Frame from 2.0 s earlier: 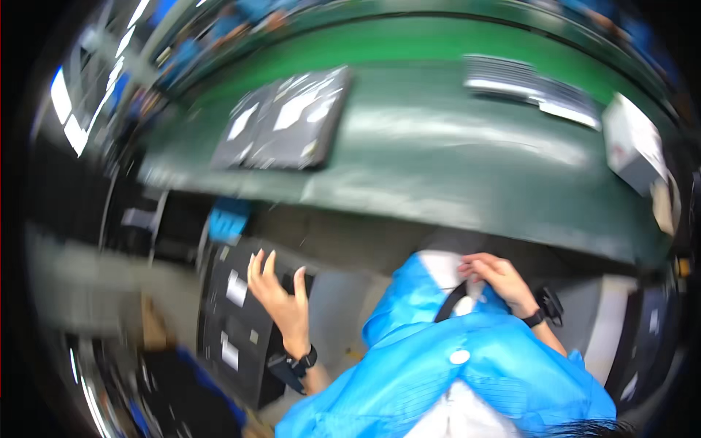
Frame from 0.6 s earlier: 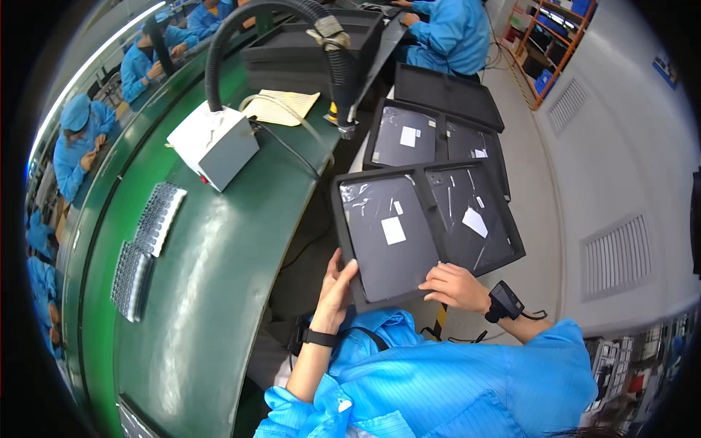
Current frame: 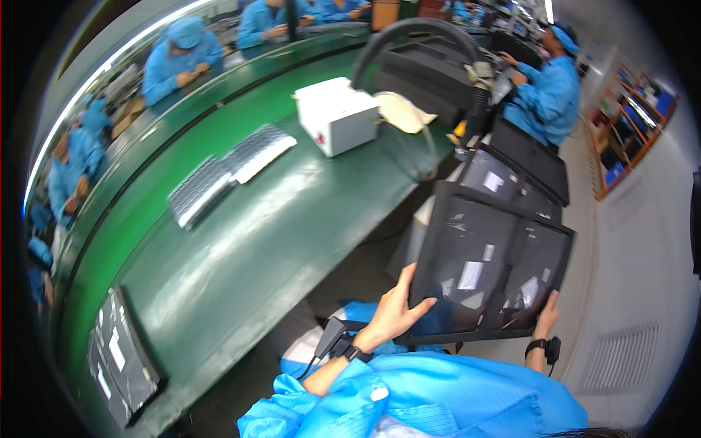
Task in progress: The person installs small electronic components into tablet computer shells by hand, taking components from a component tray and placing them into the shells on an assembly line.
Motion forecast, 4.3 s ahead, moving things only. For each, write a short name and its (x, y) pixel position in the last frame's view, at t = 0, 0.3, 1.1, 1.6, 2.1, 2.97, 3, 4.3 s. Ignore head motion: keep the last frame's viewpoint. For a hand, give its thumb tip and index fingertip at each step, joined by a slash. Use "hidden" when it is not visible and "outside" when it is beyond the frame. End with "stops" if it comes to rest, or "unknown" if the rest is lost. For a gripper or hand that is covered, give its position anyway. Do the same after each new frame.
black foam tray with two tablet shells: (495, 268) (448, 240) (244, 303) stops
clear sheet of black lens rings: hidden hidden hidden (268, 136) (230, 265) (271, 309) (270, 308) (266, 297)
left hand: (432, 299)/(415, 259) (344, 305)/(307, 267) (173, 375)/(149, 362) (194, 357)/(172, 339) (211, 275)/(181, 239) (266, 282)/(270, 288) (262, 281)/(265, 286) (248, 276)/(238, 275)
right hand: (555, 289)/(543, 298) (545, 250)/(528, 255) (267, 143)/(270, 127) (268, 134)/(273, 122) (232, 215)/(233, 210) (275, 285)/(260, 275) (275, 284)/(261, 273) (287, 248)/(284, 241)

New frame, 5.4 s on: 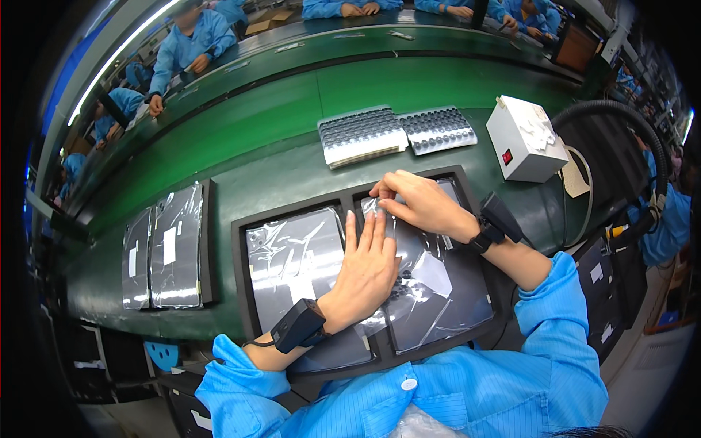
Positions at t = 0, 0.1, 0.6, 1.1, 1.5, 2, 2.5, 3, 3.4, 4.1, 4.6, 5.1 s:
clear sheet of black lens rings: (392, 288) (393, 288) (394, 289) (398, 288) (384, 278) (370, 295) (371, 296) (374, 297) (374, 287) (364, 281) (372, 280) (373, 267)
small black lens ring: (379, 200) (382, 199) (380, 201) (385, 204) (393, 211) (381, 209) (382, 208) hidden hidden hidden (380, 209) (380, 209)
small black lens ring: hidden hidden hidden hidden hidden hidden hidden hidden hidden (394, 260) (416, 267) (436, 229)
left hand: (396, 258)/(385, 248) (399, 260)/(388, 250) (401, 263)/(391, 251) (400, 260)/(391, 249) (384, 250)/(378, 240) (378, 267)/(393, 237) (380, 266)/(395, 236) (383, 265)/(398, 232) (380, 255)/(382, 246) (370, 238)/(366, 248) (375, 242)/(368, 246) (368, 230)/(360, 226)
right hand: (384, 202)/(389, 197) (388, 202)/(391, 196) (384, 199)/(388, 193) (390, 201)/(392, 194) (403, 209)/(407, 203) (384, 209)/(389, 204) (387, 209)/(391, 202) (405, 223)/(388, 207) (404, 219)/(390, 206) (395, 259)/(391, 248) (420, 265)/(422, 256) (441, 240)/(441, 247)

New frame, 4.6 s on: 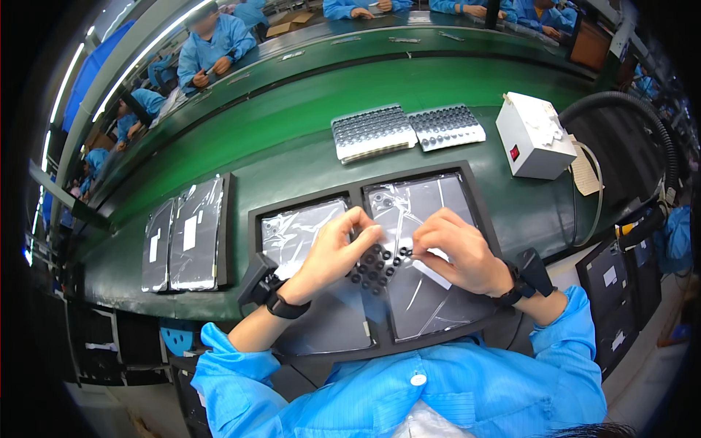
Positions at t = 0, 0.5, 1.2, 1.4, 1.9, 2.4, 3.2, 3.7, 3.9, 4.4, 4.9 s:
clear sheet of black lens rings: (373, 267) (379, 257) (401, 302) (400, 303) (402, 303) (396, 297) (304, 264) (335, 277) (341, 287) (298, 271) (302, 282)
small black lens ring: (410, 253) (432, 218) (378, 198) stops
small black lens ring: hidden hidden hidden hidden hidden hidden (326, 239) (346, 249) (354, 253) (395, 237) (395, 237)
left hand: (379, 232)/(373, 236) (375, 221)/(368, 217) (409, 269)/(400, 255) (409, 270)/(401, 255) (411, 270)/(402, 255) (402, 259)/(395, 249) (310, 238)/(307, 238) (343, 246)/(327, 240) (349, 253)/(343, 243) (283, 247)/(272, 245) (290, 260)/(270, 229)
right hand: (419, 254)/(420, 245) (442, 231)/(440, 238) (387, 196)/(386, 179) (387, 195)/(386, 179) (391, 197)/(384, 187) (407, 197)/(389, 187) (342, 242)/(323, 204) (366, 254)/(346, 247) (377, 269)/(356, 258) (404, 238)/(398, 226) (402, 240)/(396, 228)

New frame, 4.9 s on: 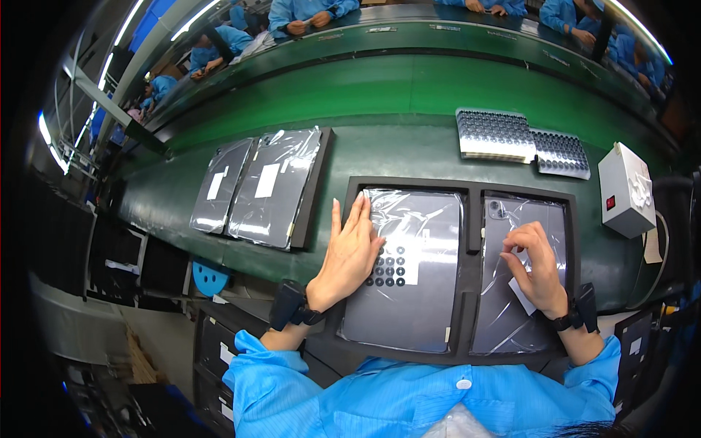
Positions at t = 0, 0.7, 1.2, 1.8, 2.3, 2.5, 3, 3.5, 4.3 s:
clear sheet of black lens rings: (386, 266) (384, 277) (385, 265) (390, 276) (390, 279) (391, 281) (388, 284) (391, 272) (402, 289)
small black lens ring: (504, 252) (414, 209) (386, 205) (384, 201) (379, 206) stops
left hand: (379, 239)/(368, 202) (382, 249)/(377, 239) (378, 239)/(367, 236) (380, 247)/(383, 233) (383, 252)/(378, 247) (383, 252)/(378, 247) (382, 254)/(377, 247) (374, 244)/(366, 249) (394, 255)/(387, 256)
right hand: (504, 255)/(509, 244) (419, 207)/(419, 192) (389, 203)/(388, 190) (389, 192)/(386, 177) (385, 199)/(381, 186) (385, 198)/(381, 189) (399, 217)/(379, 205) (426, 230)/(409, 216) (425, 272)/(407, 257)

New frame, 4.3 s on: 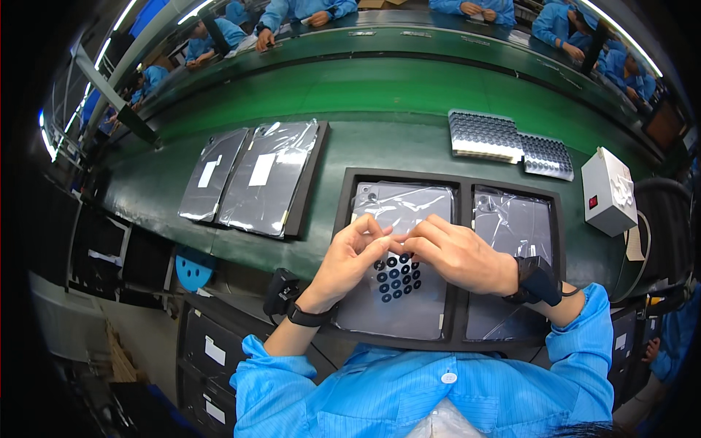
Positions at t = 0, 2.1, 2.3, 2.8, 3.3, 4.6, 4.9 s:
clear sheet of black lens rings: (398, 275) (371, 282) (371, 282) (370, 282) (378, 286) (550, 154) (559, 160)
left hand: (390, 241)/(383, 243) (375, 251)/(369, 248) unknown
right hand: (419, 258)/(403, 243) (371, 184)/(369, 171) (373, 185)/(367, 174) (380, 194)/(367, 180) (404, 217)/(393, 207) (555, 162)/(557, 150) (552, 208)/(556, 193)

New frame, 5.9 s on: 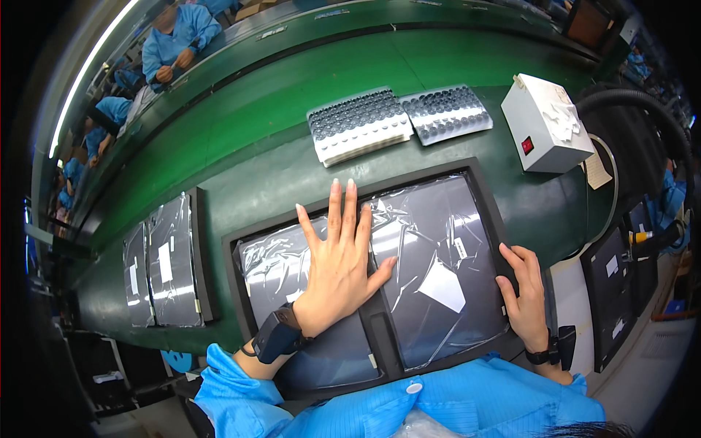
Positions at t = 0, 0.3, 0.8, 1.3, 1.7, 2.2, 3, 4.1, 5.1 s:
black foam tray with two tablet shells: (370, 283) (364, 292) (369, 292) (364, 361) (232, 433) outside outside hidden hidden
black foam tray with two tablet shells: (613, 296) (613, 296) (613, 296) (613, 296) (613, 296) (613, 296) (613, 296) (615, 299) (557, 359)
left hand: (389, 259)/(363, 209) (374, 271)/(356, 215) (285, 359)/(260, 344) (304, 412)/(283, 390) outside outside (227, 413)/(213, 403) (401, 303)/(407, 276) (509, 361)/(506, 324)
right hand: (500, 279)/(503, 246) (498, 275)/(503, 242) (510, 285)/(513, 257) (529, 291)/(527, 262) (293, 394)/(260, 356) (235, 403)/(228, 385) (331, 380)/(316, 358) (584, 299)/(592, 297) (569, 388)/(553, 395)

